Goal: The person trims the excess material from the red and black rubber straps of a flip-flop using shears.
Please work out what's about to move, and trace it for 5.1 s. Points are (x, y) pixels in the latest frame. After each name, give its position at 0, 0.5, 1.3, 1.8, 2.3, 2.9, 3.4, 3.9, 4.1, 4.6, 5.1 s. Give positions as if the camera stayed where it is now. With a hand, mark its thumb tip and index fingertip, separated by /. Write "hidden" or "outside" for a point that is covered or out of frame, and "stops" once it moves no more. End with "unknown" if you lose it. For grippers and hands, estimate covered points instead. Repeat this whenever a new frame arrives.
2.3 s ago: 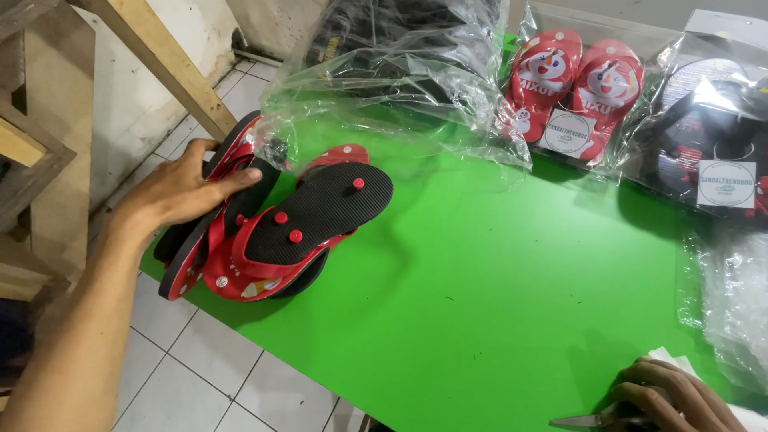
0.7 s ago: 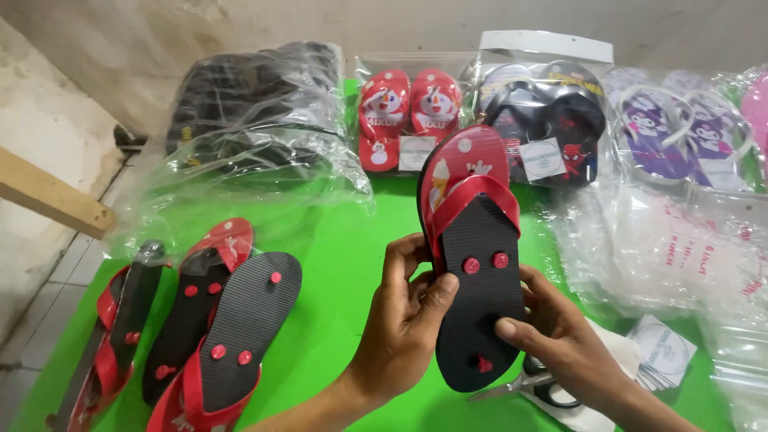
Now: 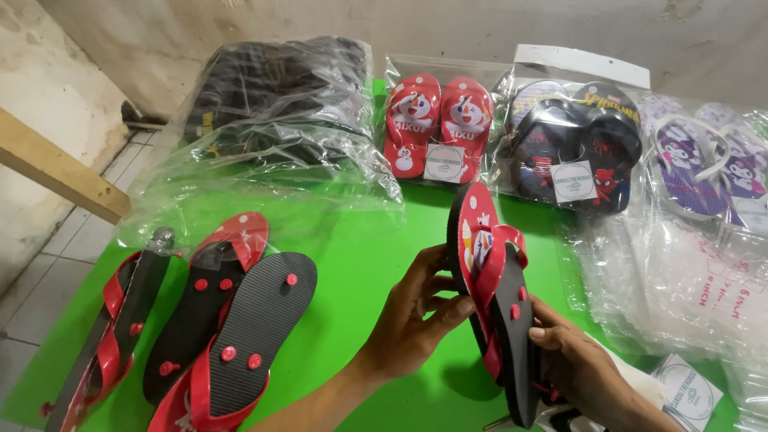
red flip-flop with black sole: (509, 326) (511, 316) (546, 282) (549, 281) (550, 324) (509, 382) (483, 345) (468, 333) (471, 332) (490, 338) (496, 341)
red flip-flop with black sole: (478, 270) (464, 265) (427, 262) (435, 252) (442, 240) stops
black-handled scissors: (540, 418) (540, 418) (540, 418) (540, 418) (540, 418) (540, 418) (554, 418) (586, 413) (600, 402) (536, 347) (537, 351)
left hand: (472, 303)/(468, 254) (478, 288)/(461, 236) (429, 246)/(461, 250) (426, 247)/(410, 216) (560, 369)/(532, 315) (539, 361)/(530, 312) (487, 308)/(481, 263) (491, 304)/(497, 286) (492, 302)/(497, 292) (510, 319)/(512, 308) (507, 320)/(516, 313)
right hand: (531, 337)/(500, 298) (536, 380)/(515, 280) (544, 353)/(619, 307) (564, 361)/(597, 312) (570, 395)/(587, 330) (560, 408)/(561, 313) outside/(576, 388) outside/(589, 391) outside/(591, 366) (507, 383)/(540, 331) (508, 374)/(545, 335)

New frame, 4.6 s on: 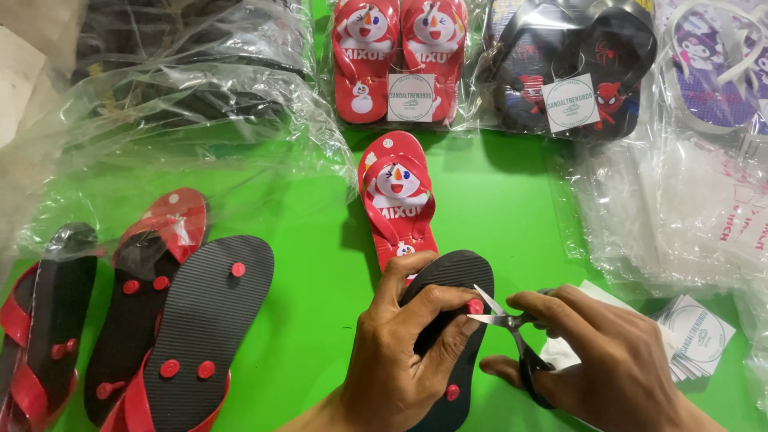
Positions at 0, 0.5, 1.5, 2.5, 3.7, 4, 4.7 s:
left hand: (470, 315)/(472, 299) (467, 314)/(478, 302) (468, 314)/(472, 304) (462, 299)/(461, 296) (473, 311)/(479, 304) (473, 321)/(486, 309) (478, 319)/(486, 310)
right hand: (482, 370)/(515, 306) (480, 365)/(520, 315) (484, 370)/(523, 321) (488, 367)/(519, 312) (481, 381)/(519, 324) (479, 392)/(519, 320) (485, 397)/(525, 327)

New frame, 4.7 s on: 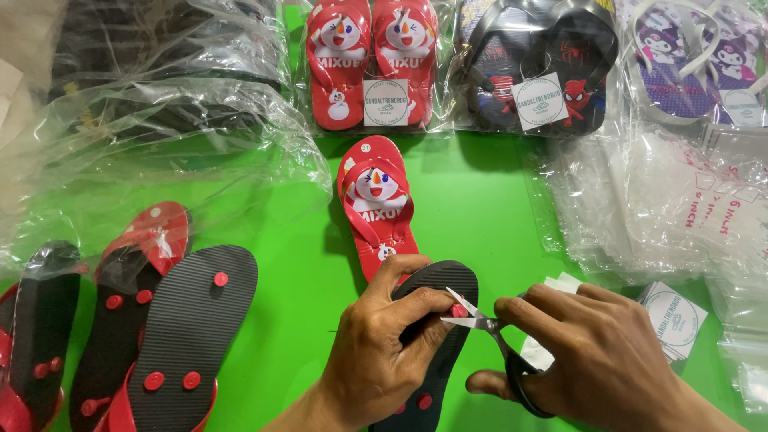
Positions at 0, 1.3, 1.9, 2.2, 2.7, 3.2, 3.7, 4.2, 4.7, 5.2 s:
red flip-flop with black sole: (428, 350) (417, 361) (408, 365) (409, 364) (407, 358) (413, 358) (416, 355) (417, 354) (417, 356) (412, 361)
left hand: (452, 315)/(459, 306) (452, 330)/(458, 326) (453, 339)/(466, 334) (452, 337)/(461, 332) (448, 332)/(458, 326) (448, 330)/(454, 315) (454, 333)/(460, 318) (453, 340)/(456, 321) (447, 332)/(459, 323) (453, 330)/(464, 329)
right hand: (466, 393)/(502, 321) (471, 388)/(506, 325) (472, 377)/(513, 336) (479, 356)/(514, 340) (474, 385)/(504, 332) (475, 367)/(514, 328) (470, 375)/(515, 328) (469, 374)/(511, 326) (467, 385)/(504, 322) (468, 386)/(510, 336)

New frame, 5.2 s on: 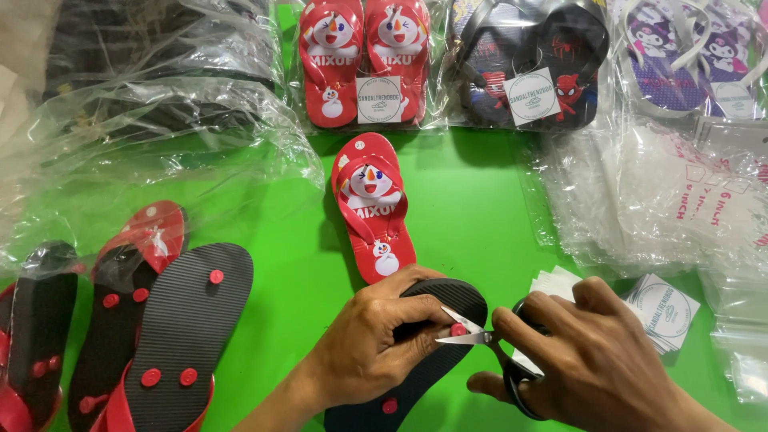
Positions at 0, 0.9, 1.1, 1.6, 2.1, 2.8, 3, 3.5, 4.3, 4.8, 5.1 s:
red flip-flop with black sole: (408, 360) (404, 359) (403, 359) (404, 359) (406, 359) (415, 351) (417, 341) (426, 335) (434, 336) stops
black-handled scissors: (491, 338) (495, 336) (495, 336) (496, 333) (496, 338) (506, 316) (506, 319) (493, 328) (505, 337) (507, 343) (507, 345)
left hand: (449, 329)/(460, 327) (447, 329)/(456, 324) (446, 328)/(457, 324) (446, 326)/(457, 324) (447, 331)/(456, 327) (455, 338)/(455, 319) (451, 321)/(464, 306) (445, 311)/(438, 305) (451, 323)/(451, 315) (454, 332)/(451, 321) (457, 331)/(452, 322)
right hand: (465, 384)/(506, 334) (478, 351)/(511, 333) (482, 350)/(513, 332) (483, 348)/(514, 333) (470, 384)/(505, 328) (481, 372)/(509, 316) (484, 376)/(508, 317) (472, 386)/(499, 331) (494, 392)/(513, 337) (494, 396)/(520, 346) (491, 391)/(522, 349)

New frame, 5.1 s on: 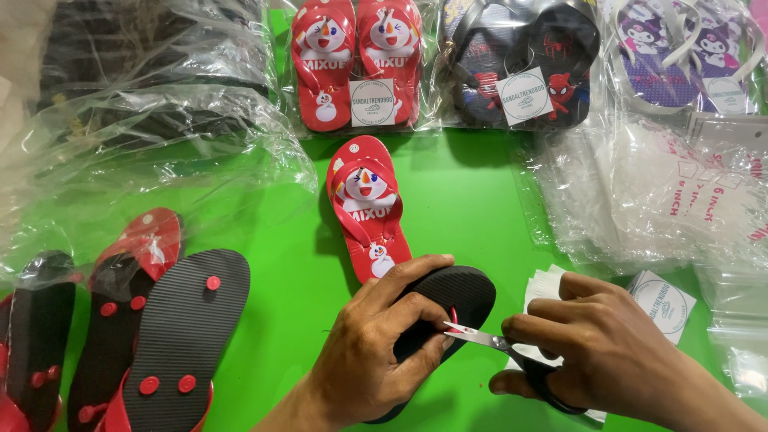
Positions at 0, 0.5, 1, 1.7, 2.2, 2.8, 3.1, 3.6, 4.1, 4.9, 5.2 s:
red flip-flop with black sole: (426, 343) (425, 342) (424, 341) (417, 348) (417, 353) (412, 360) (410, 354) (409, 354) (405, 360) stops
black-handled scissors: (502, 344) (501, 343) (502, 339) (517, 332) (508, 314) (505, 314) (505, 304) (496, 305) (487, 310) stops
left hand: (449, 332)/(444, 323) (448, 330)/(445, 322) (447, 329)/(444, 323) (445, 322)/(444, 293) (445, 312)/(455, 294) (438, 311)/(440, 306) (437, 303)/(439, 284) (436, 306)/(431, 297) (438, 309)/(438, 299) stops
right hand: (486, 391)/(516, 348) (488, 378)/(513, 344) (489, 367)/(519, 344) (478, 344)/(488, 308) (481, 346)/(494, 303) (487, 340)/(508, 302) (488, 333)/(505, 298) (483, 331)/(500, 291) (489, 314)/(498, 298) (491, 309)/(499, 297) (498, 310)/(501, 297)

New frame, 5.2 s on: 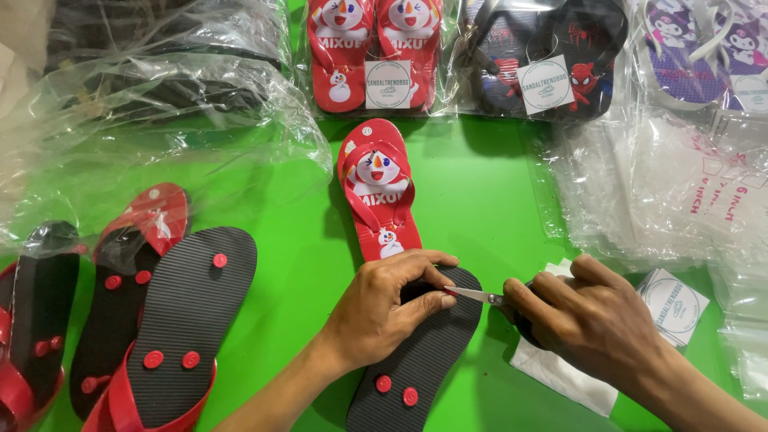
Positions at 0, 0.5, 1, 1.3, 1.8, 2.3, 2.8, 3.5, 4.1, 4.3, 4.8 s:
red flip-flop with black sole: (416, 347) (416, 348) (418, 346) (424, 347) (431, 345) (430, 344) (428, 347) (436, 344) stops
black-handled scissors: (498, 300) (504, 304) (512, 303) (514, 310) (512, 315) (514, 315) (518, 320) (522, 325) stops
left hand: (455, 298)/(452, 288) (454, 299)/(453, 291) (454, 300)/(451, 287) (461, 305)/(456, 298) (459, 302)/(450, 297) (458, 302)/(448, 302) (459, 307)/(454, 304) (460, 305)/(459, 305) stops
right hand: (509, 301)/(514, 288) (503, 311)/(516, 293) (499, 328)/(519, 302) (504, 342)/(521, 307) (500, 353)/(517, 310) (502, 345)/(525, 312) (508, 340)/(540, 320) (506, 360)/(532, 328) (506, 339)/(539, 324) (508, 332)/(545, 323) (505, 350)/(537, 329)

